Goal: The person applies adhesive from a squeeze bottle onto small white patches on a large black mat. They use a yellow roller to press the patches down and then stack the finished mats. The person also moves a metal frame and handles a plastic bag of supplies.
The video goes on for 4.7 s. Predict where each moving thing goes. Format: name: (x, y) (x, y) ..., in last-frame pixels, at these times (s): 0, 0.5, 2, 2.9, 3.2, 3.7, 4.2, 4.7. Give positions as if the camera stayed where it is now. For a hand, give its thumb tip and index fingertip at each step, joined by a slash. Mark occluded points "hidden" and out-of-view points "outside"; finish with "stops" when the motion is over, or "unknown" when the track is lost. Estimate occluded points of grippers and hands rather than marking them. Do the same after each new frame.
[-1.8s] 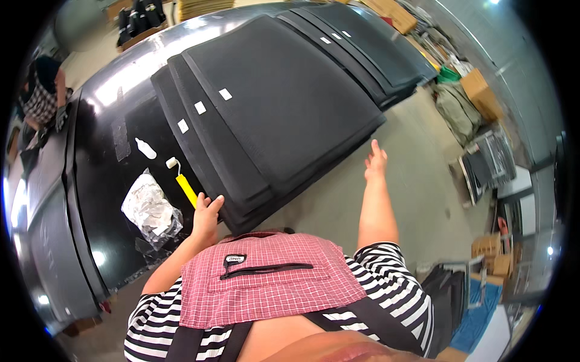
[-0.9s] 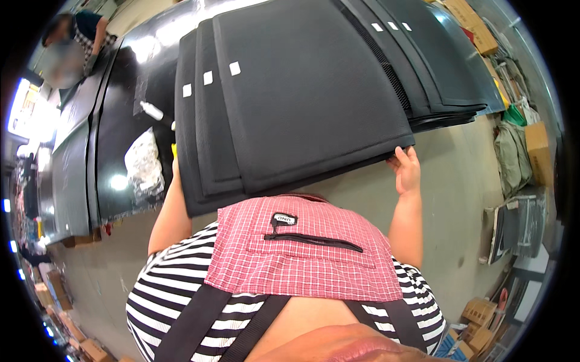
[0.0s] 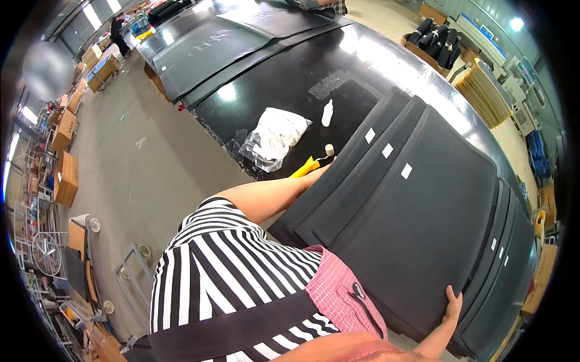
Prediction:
stack of black mats with white labels: (399, 226) (400, 215) (417, 226) (401, 219) (398, 218) (419, 229) (478, 254) (492, 292)
left hand: (342, 158)/(351, 170) (343, 159)/(356, 172) (402, 178)/(379, 161) (345, 152)/(347, 170) (344, 160)/(345, 170) (343, 159)/(348, 161) (424, 187)/(430, 169) (493, 264)/(493, 258)
right hand: (450, 286)/(451, 285) (455, 267)/(455, 268) (461, 268)/(459, 270) (458, 270)/(459, 271) (459, 268)/(458, 270) (459, 274)/(464, 270) (511, 322)/(517, 312) unknown

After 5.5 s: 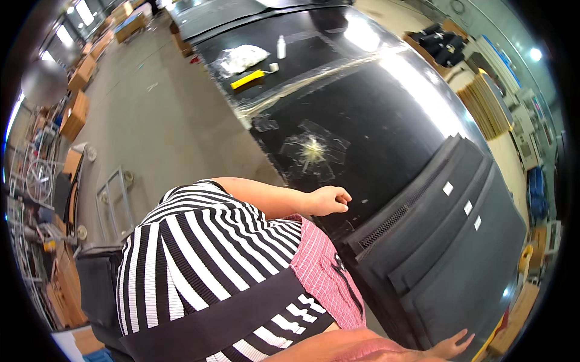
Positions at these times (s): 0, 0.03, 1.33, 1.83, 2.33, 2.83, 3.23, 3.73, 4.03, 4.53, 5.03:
wheeled metal frame cart: (115, 206) (115, 206) (115, 206) (115, 206) (115, 206) (115, 206) (115, 206) (114, 204) (112, 192) (107, 162) (119, 155)
clear plastic bag of white supplies: (240, 60) (240, 60) (240, 60) (232, 50) (217, 55) hidden hidden hidden hidden hidden hidden
left hand: (348, 210)/(351, 201) (341, 209)/(345, 201) (197, 98)/(200, 94) (234, 59)/(229, 55) (170, 116)/(169, 113) (110, 226)/(111, 232) (77, 233)/(77, 242) (79, 233)/(82, 239) (80, 204)/(82, 209) (81, 190)/(82, 192) (83, 187)/(85, 190)
right hand: (467, 332)/(472, 335) (467, 331)/(471, 334) (247, 91)/(254, 83) (238, 77)/(246, 68) (204, 77)/(206, 65) (132, 149)/(129, 147) (115, 163)/(115, 163) (104, 152)/(105, 152) (87, 166)/(88, 167) (78, 168)/(82, 161) (97, 139)/(100, 131)

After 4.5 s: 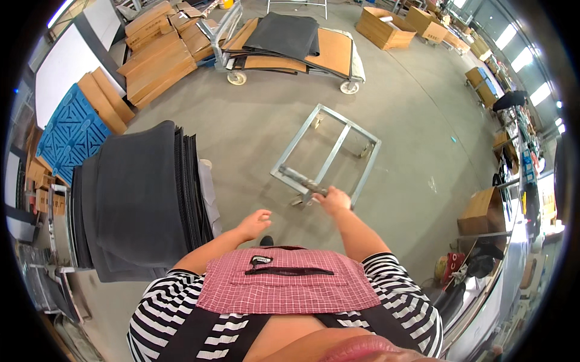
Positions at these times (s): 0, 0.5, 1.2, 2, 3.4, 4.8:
wheeled metal frame cart: (330, 156) (340, 167) (342, 182) (308, 187) (389, 110) (399, 46)
left hand: (270, 223)/(269, 214) (278, 220)/(274, 210) (272, 247)/(268, 239) (245, 255)/(240, 248) (315, 161)/(310, 159) (353, 82)/(348, 81)
right hand: (314, 195)/(329, 195) (367, 221)/(379, 218) (403, 237)/(407, 229) (272, 241)/(276, 221) (394, 124)/(396, 117) (416, 67)/(418, 64)

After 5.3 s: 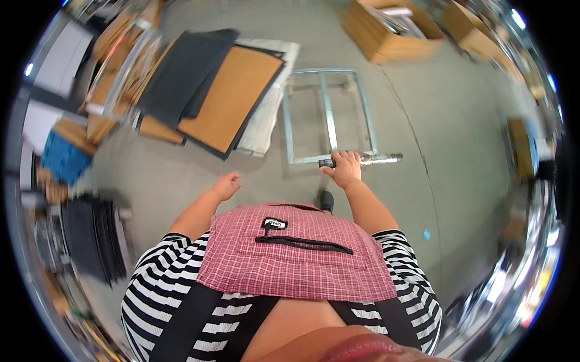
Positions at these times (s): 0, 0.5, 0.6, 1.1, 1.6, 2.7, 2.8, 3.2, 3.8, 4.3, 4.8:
wheeled metal frame cart: (328, 116) (282, 60) (282, 60) hidden hidden hidden hidden hidden hidden hidden hidden
left hand: (241, 177)/(238, 169) (246, 221)/(241, 221) (254, 216)/(249, 216) (265, 259)/(262, 263) (305, 249)/(311, 250) outside outside outside outside outside unknown
right hand: (327, 161)/(337, 149) (311, 82)/(317, 72) (295, 71)/(299, 61) (213, 121)/(209, 114) (193, 169)/(190, 164) (173, 282)/(172, 275) (173, 285)/(171, 277) (178, 344)/(176, 343) outside outside unknown

